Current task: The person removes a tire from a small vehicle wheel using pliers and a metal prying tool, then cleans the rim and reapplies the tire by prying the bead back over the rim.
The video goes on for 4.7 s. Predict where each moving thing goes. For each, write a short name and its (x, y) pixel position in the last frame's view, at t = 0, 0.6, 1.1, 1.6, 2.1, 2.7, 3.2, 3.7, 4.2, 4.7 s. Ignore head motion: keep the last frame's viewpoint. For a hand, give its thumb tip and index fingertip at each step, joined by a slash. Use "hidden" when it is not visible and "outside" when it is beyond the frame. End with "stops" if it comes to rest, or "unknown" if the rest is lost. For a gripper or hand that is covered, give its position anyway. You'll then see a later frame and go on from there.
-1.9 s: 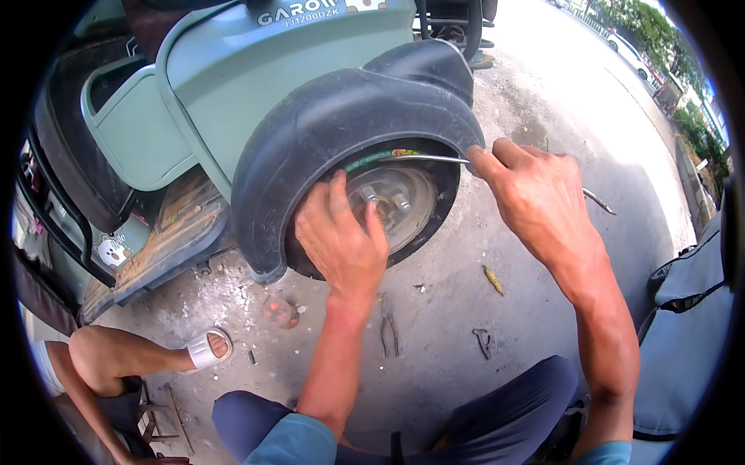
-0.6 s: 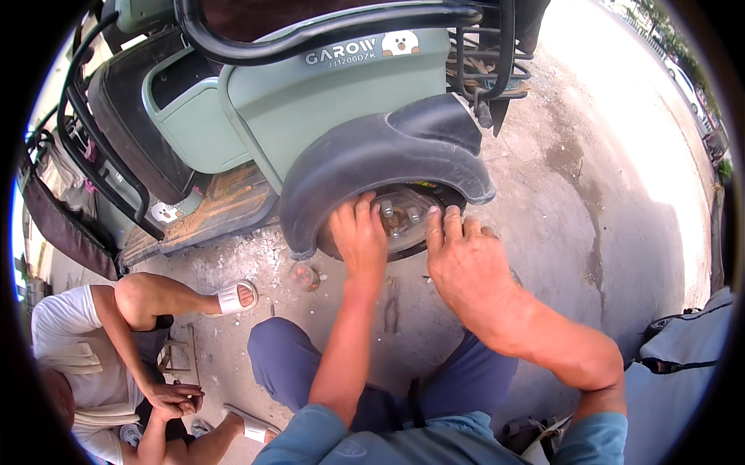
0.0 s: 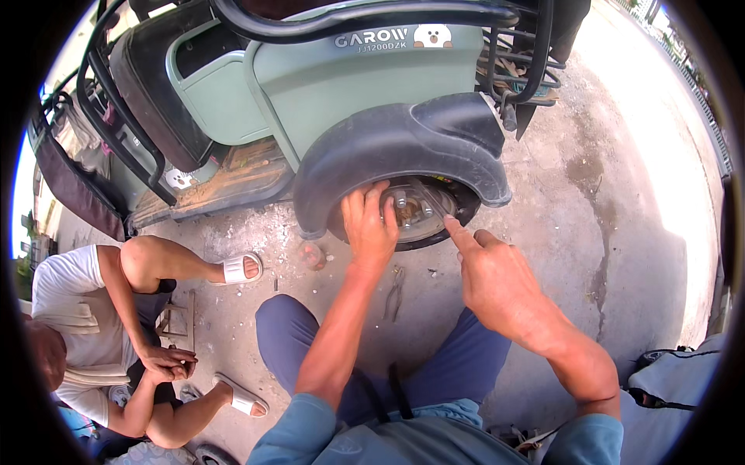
curved metal tire lever: (454, 230) (495, 232) (498, 173) (500, 227) (504, 236) (516, 235) (513, 234) (513, 231) (510, 212) (506, 228)
left hand: (389, 202)/(385, 184) (411, 195)/(413, 173) (403, 200)/(397, 178) (393, 223)/(388, 187) (396, 222)/(411, 183) (364, 234)/(353, 220) (350, 221)/(337, 215) (339, 218)/(315, 209) (330, 232)/(335, 218) (315, 225)/(320, 216)
right hand: (480, 270)/(457, 221) (505, 256)/(494, 221) (532, 177)/(523, 167) (518, 251)/(512, 228) (522, 260)/(515, 241) (532, 260)/(526, 239) (531, 257)/(525, 236) (522, 242)/(525, 235) (518, 220)/(522, 213) (512, 235)/(522, 232)

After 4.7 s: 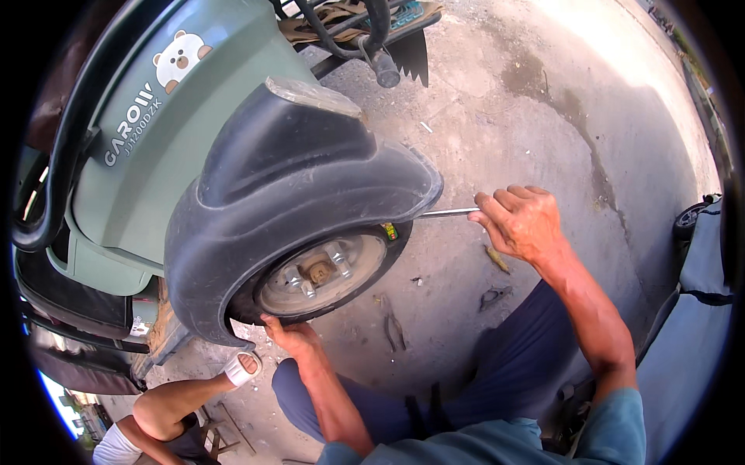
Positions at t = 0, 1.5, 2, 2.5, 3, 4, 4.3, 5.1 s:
curved metal tire lever: (466, 212) (441, 175) (442, 184) (455, 224) (465, 232) (447, 199) (435, 180) (433, 173)
left hand: (261, 315)/(266, 295) (370, 248)/(330, 216) (364, 245)/(325, 212) (363, 246)/(319, 210) (365, 244)/(325, 205) (365, 245)/(325, 211) (372, 245)/(324, 217) (354, 235)/(319, 209)
right hand: (476, 216)/(488, 206) (445, 179)/(470, 170) (446, 188)/(467, 182) (468, 236)/(486, 226) (480, 240)/(497, 235) (465, 203)/(474, 195) (447, 175)/(468, 168) (438, 171)/(461, 158)

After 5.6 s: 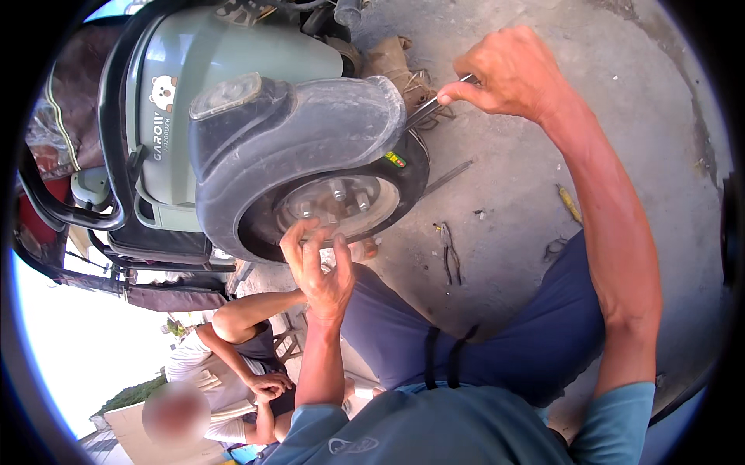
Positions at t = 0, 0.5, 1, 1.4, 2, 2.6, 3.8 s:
curved metal tire lever: (438, 101) (447, 101) (487, 85) (481, 93) (484, 128) (496, 132) (524, 125)
metal pliers: (449, 252) (449, 252) (449, 252) (449, 252) (449, 252) (446, 237) (454, 214)
left hand: (341, 236)/(335, 226) (419, 242)/(417, 217) (485, 119)/(465, 70) (491, 99)/(472, 101) (516, 118)/(494, 121) (528, 124)/(503, 129) (537, 132)/(518, 136)
right hand: (443, 99)/(483, 78) (454, 100)/(493, 75) (477, 84)/(499, 74) (489, 72)/(503, 79) (558, 140)/(559, 127) (432, 263)/(439, 256) (504, 275)/(516, 272)

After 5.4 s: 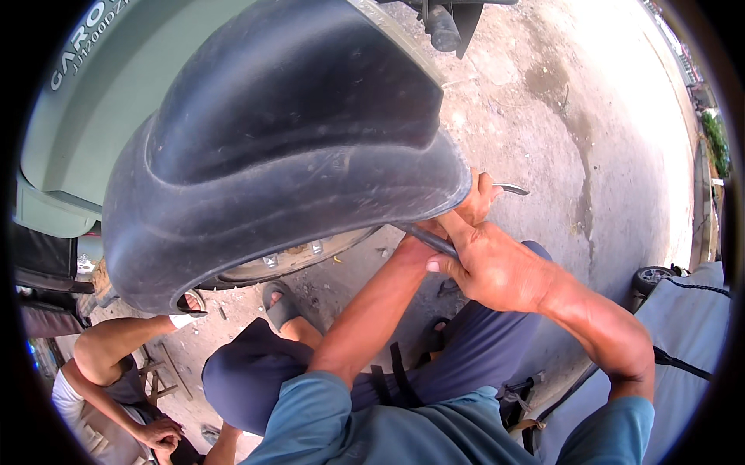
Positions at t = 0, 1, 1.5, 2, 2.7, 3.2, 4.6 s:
curved metal tire lever: (483, 186) (477, 188) (462, 197) (441, 223) (416, 246) (416, 246) (327, 243)
metal pliers: (428, 239) (446, 284) (413, 249) stops
small clear plastic jar of parts: hidden hidden hidden hidden (242, 273) (268, 302) (252, 297)
left hand: (490, 192)/(470, 196) (485, 196)/(465, 197) (498, 206)/(473, 204) (441, 240)/(450, 221) (247, 292)/(228, 261) (274, 305)/(255, 286) (261, 297)/(256, 293)
right hand: (438, 259)/(436, 235) (450, 315)/(446, 320) (480, 256)/(498, 228) (561, 243)/(534, 232) (476, 301)/(477, 286) (290, 319)/(273, 281) (297, 274)/(285, 261)

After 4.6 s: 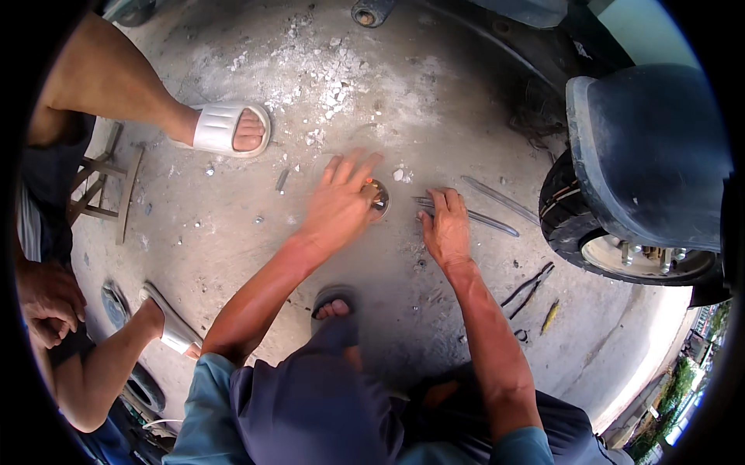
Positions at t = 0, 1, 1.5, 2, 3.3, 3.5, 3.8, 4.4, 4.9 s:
curved metal tire lever: (468, 214) (588, 339) (596, 321) (602, 317) (600, 271) (590, 242) (594, 211) (586, 243) (594, 266)
small clear plastic jar of parts: (372, 199) (399, 207) (415, 211) stops
left hand: (373, 207)/(372, 198) (483, 239)/(456, 197) (526, 188)/(486, 145) (521, 168)/(473, 130) (453, 146)/(431, 108) (472, 131)/(443, 102) (535, 178)/(491, 129) (520, 169)/(479, 123) (527, 150)/(476, 110)
right hand: (423, 217)/(427, 193) (617, 356)/(623, 339) (631, 355)/(639, 337) (625, 341)/(641, 317) (663, 281)/(657, 282) (666, 250)/(657, 244) (682, 235)/(675, 229) (683, 297)/(684, 293) (694, 332)/(686, 345)

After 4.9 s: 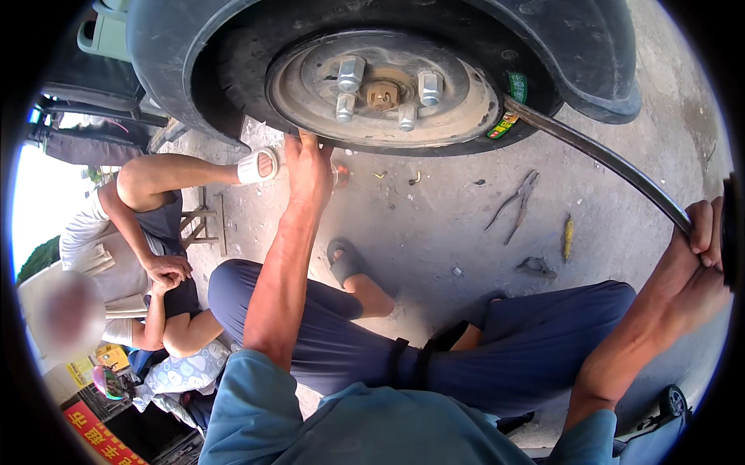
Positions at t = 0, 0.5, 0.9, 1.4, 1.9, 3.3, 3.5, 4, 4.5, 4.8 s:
curved metal tire lever: (611, 160) (606, 122) (573, 86) (553, 65) (561, 75) (542, 72) (566, 67) (508, 75) (578, 72) (566, 72)
small brass valve stem: (416, 178) (416, 178) (416, 178) (416, 178) (416, 178) (416, 178) (416, 178) (416, 178) (419, 193) (421, 204)
left hand: (302, 120)/(302, 109) (295, 127)/(297, 117) (286, 136)/(293, 117) (306, 164)/(295, 166) (432, 115)/(452, 87) (434, 78)/(467, 65) (454, 79)/(483, 69) (397, 204)/(405, 195) (410, 184)/(412, 174) (403, 221)/(415, 210)

